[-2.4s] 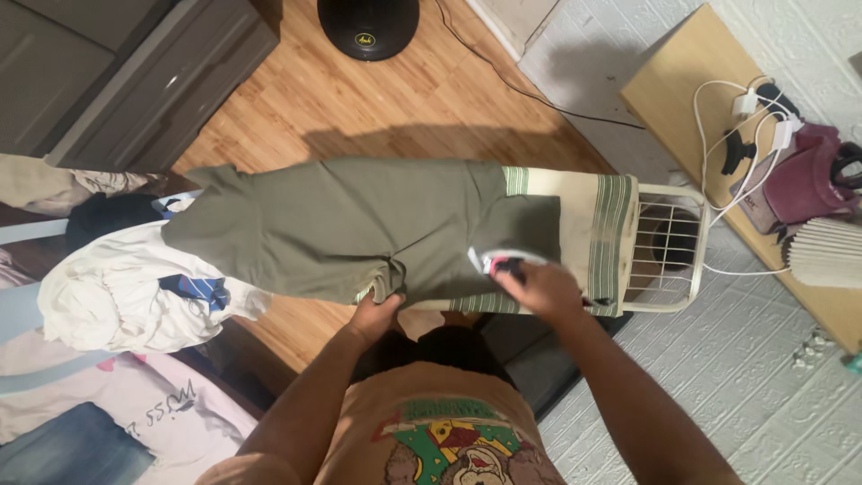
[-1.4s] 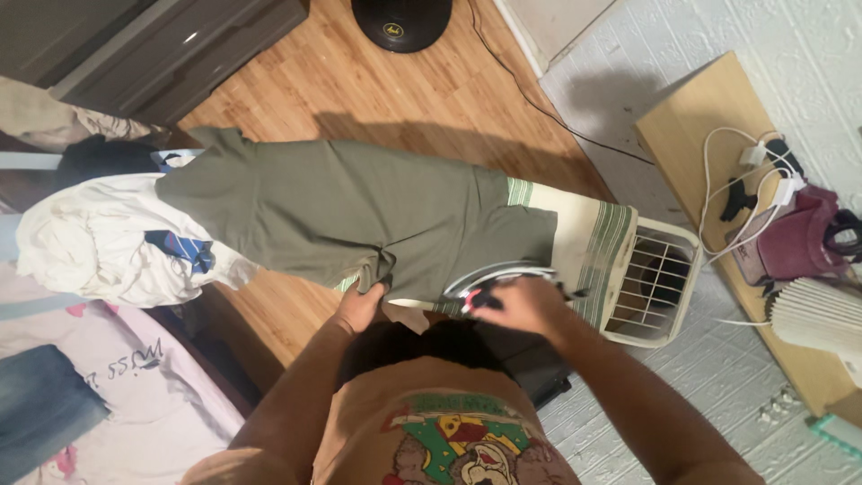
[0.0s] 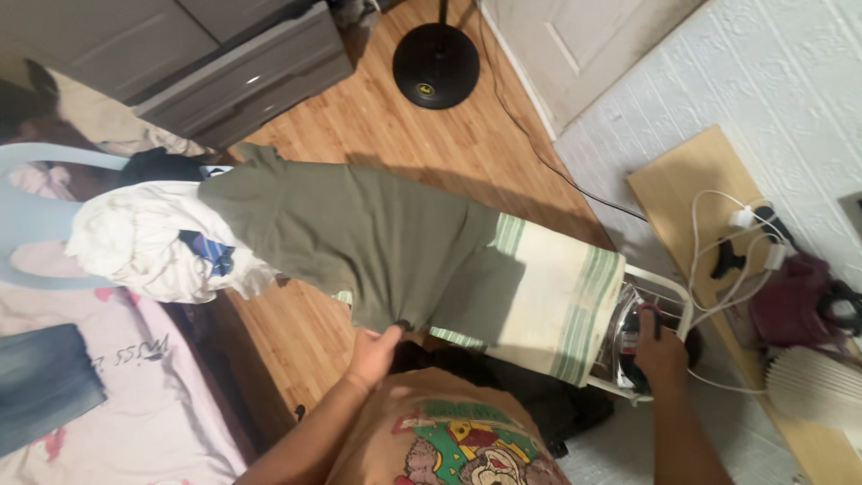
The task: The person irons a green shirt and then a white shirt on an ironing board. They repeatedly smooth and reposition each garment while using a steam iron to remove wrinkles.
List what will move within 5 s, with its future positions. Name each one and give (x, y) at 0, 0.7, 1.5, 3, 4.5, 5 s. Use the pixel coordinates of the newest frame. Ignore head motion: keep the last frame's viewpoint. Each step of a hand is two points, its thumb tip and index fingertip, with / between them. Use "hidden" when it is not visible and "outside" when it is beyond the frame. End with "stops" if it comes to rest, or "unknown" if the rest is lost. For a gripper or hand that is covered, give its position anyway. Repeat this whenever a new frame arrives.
olive green shirt: (366, 240) (353, 247) (496, 208) (432, 265) (413, 252) (455, 244)
steam iron: (636, 344) (636, 323) (636, 323) (636, 323) (478, 312) (401, 236)
left hand: (396, 329)/(400, 336) (249, 342)/(253, 292) (279, 130)/(295, 95) (302, 337)/(301, 337) (271, 229)/(261, 221) (282, 194)/(269, 195)
right hand: (637, 320)/(649, 326) (516, 219)/(492, 227) (694, 310)/(703, 284) (655, 322)/(676, 325) (485, 303)/(497, 315) (400, 246)/(422, 254)

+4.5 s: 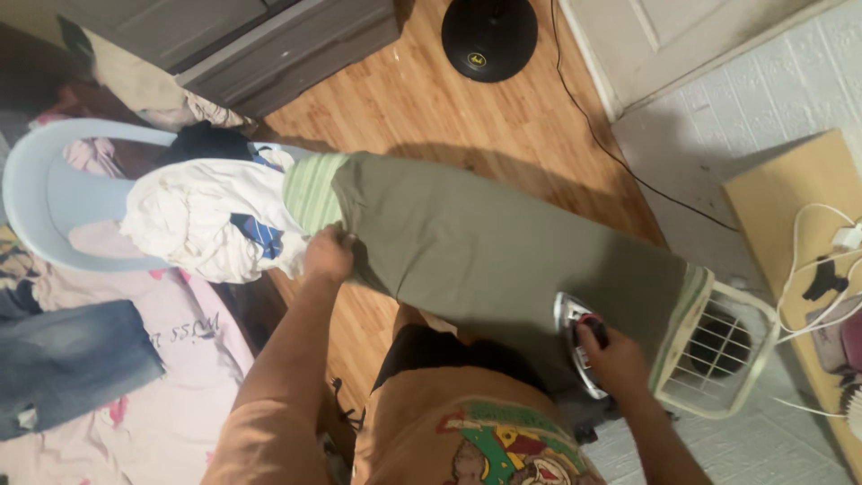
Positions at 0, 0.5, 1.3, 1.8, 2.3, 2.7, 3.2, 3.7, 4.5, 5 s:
olive green shirt: (496, 263) (543, 258) (544, 267) (529, 262) (533, 262) (550, 263) (518, 262) (496, 265) (510, 261) (544, 254)
steam iron: (585, 345) (513, 265) (484, 215) (581, 260) (609, 299) (487, 209) (619, 273) (673, 322) (619, 300) (462, 227)
left hand: (351, 234)/(339, 224) (365, 198)/(349, 197) (388, 175)/(379, 179) (375, 178)/(370, 177) (389, 184)/(390, 182) (396, 189)/(390, 190) (397, 221)/(383, 211) (386, 244)/(351, 222) (369, 222)/(358, 215) (380, 210)/(379, 215)
right hand: (581, 328)/(589, 339) (495, 264)/(514, 271) (462, 215)/(479, 216) (579, 253)/(587, 247) (618, 272)/(616, 279) (462, 205)/(485, 209) (623, 247)/(622, 261) (692, 293)/(689, 309) (625, 272)/(623, 288) (436, 229)/(449, 221)

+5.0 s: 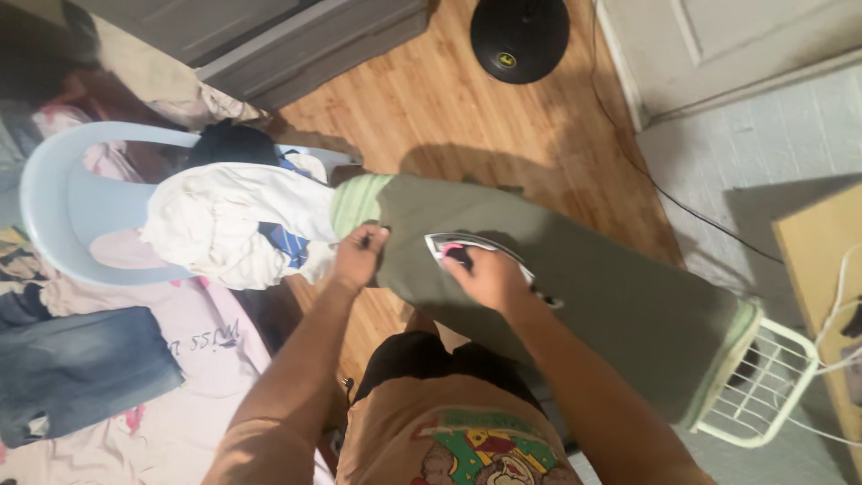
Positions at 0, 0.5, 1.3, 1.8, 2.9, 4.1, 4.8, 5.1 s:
olive green shirt: (552, 283) (555, 284) (511, 282) (516, 292) (504, 288) (500, 287) (505, 280) (540, 288)
steam iron: (471, 261) (474, 250) (638, 316) (734, 387) (720, 383) (722, 381) (541, 326) (476, 288)
left hand: (387, 232)/(385, 235) (394, 196)/(384, 199) (393, 236)/(375, 231) (379, 249)/(369, 247) (358, 301)/(339, 305) (347, 244)/(325, 231) (351, 235)/(340, 234) (388, 230)/(373, 223)
right hand: (445, 263)/(458, 252) (462, 237)/(479, 245) (660, 290)/(660, 307) (765, 358)/(758, 381) (635, 398)/(643, 402) (733, 356)/(730, 377) (526, 329)/(544, 332) (450, 288)/(467, 282)

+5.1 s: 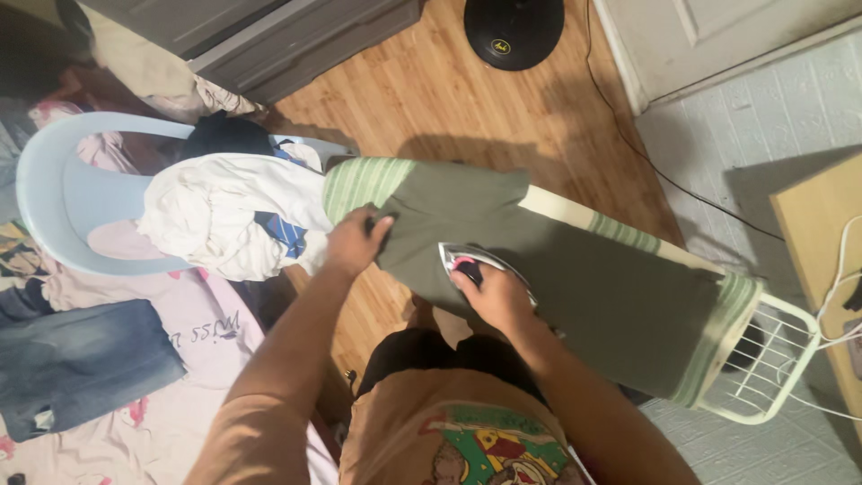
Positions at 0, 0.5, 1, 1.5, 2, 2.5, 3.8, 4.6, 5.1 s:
olive green shirt: (545, 276) (549, 272) (546, 280) (511, 281) (498, 273) (495, 265) (527, 264) (516, 281) (522, 312)
steam iron: (480, 276) (477, 264) (482, 265) (660, 329) (660, 344) (541, 261) (424, 263) (690, 365) (716, 371)
left hand: (389, 218)/(373, 211) (402, 203)/(397, 200) (384, 230)/(374, 221) (367, 222)/(359, 209) (354, 218)/(343, 208) (360, 211)/(353, 205) (363, 215)/(358, 209) (373, 240)/(353, 246) (372, 284)/(377, 269)
right hand: (454, 276)/(471, 271) (462, 263)/(473, 258) (458, 264)/(477, 262) (676, 304)/(676, 322) (661, 315)/(657, 325) (534, 250)/(550, 249) (387, 270)/(414, 258) (723, 335)/(711, 357) (729, 342)/(721, 359)

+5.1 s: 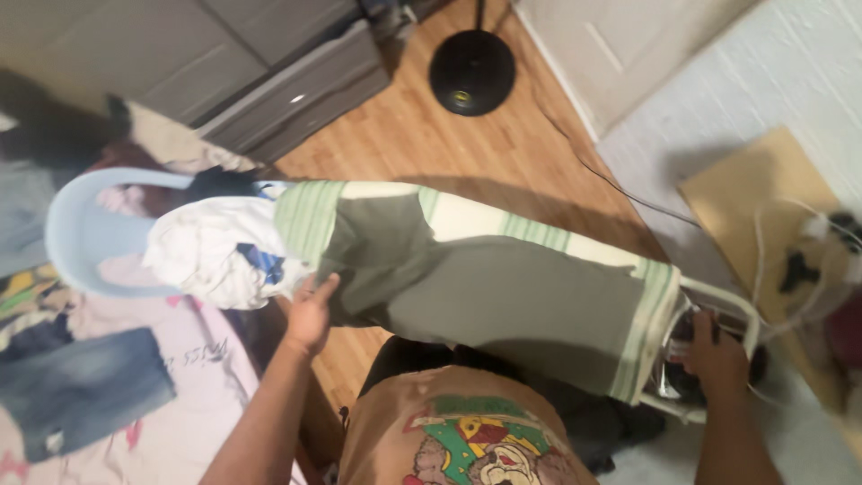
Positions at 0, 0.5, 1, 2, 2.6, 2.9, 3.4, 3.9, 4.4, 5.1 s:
olive green shirt: (478, 299) (408, 373) (280, 367) (521, 309) (480, 300) (481, 296) (467, 290) (471, 292) (477, 291) (472, 300)
steam iron: (691, 353) (692, 350) (692, 350) (692, 350) (672, 348) (580, 325) (495, 275) (499, 289) (520, 284) (500, 272)
left hand: (333, 278)/(339, 267) (320, 347)/(348, 341) (219, 353)/(234, 314) (455, 242)/(441, 252) (417, 231)/(416, 240) (410, 233)/(413, 241) (416, 246)/(414, 251) stops
right hand: (697, 321)/(698, 343) (455, 325)/(445, 292) (362, 316)/(371, 302) (631, 294)/(643, 292) (678, 317)/(682, 340) (578, 318)/(581, 329) (481, 270)/(501, 280) (489, 286)/(501, 286) (512, 267)/(532, 272) (488, 253)/(503, 262)

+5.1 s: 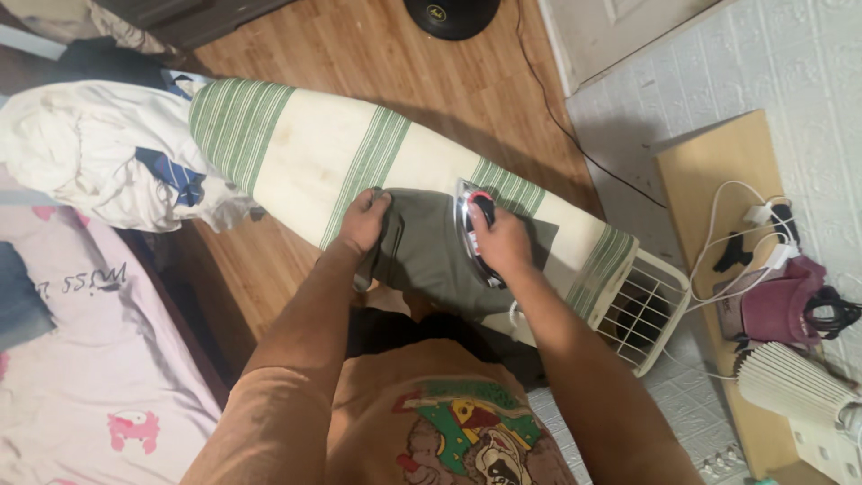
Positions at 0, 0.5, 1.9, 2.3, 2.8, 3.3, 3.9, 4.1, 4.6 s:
olive green shirt: (442, 256) (450, 252) (401, 327) (187, 402) outside outside outside outside outside
steam iron: (481, 232) (490, 290) (639, 351) (643, 345) hidden hidden hidden hidden hidden
left hand: (386, 196)/(383, 195) (386, 193)/(386, 195) (341, 350)/(341, 343) (136, 478)/outside outside outside outside outside outside
right hand: (471, 208)/(483, 220) (478, 288)/(489, 290) (642, 314)/(650, 320) (629, 295)/(645, 288) (156, 388)/(100, 357) (114, 346)/(84, 355) (14, 382)/outside (10, 371)/outside outside

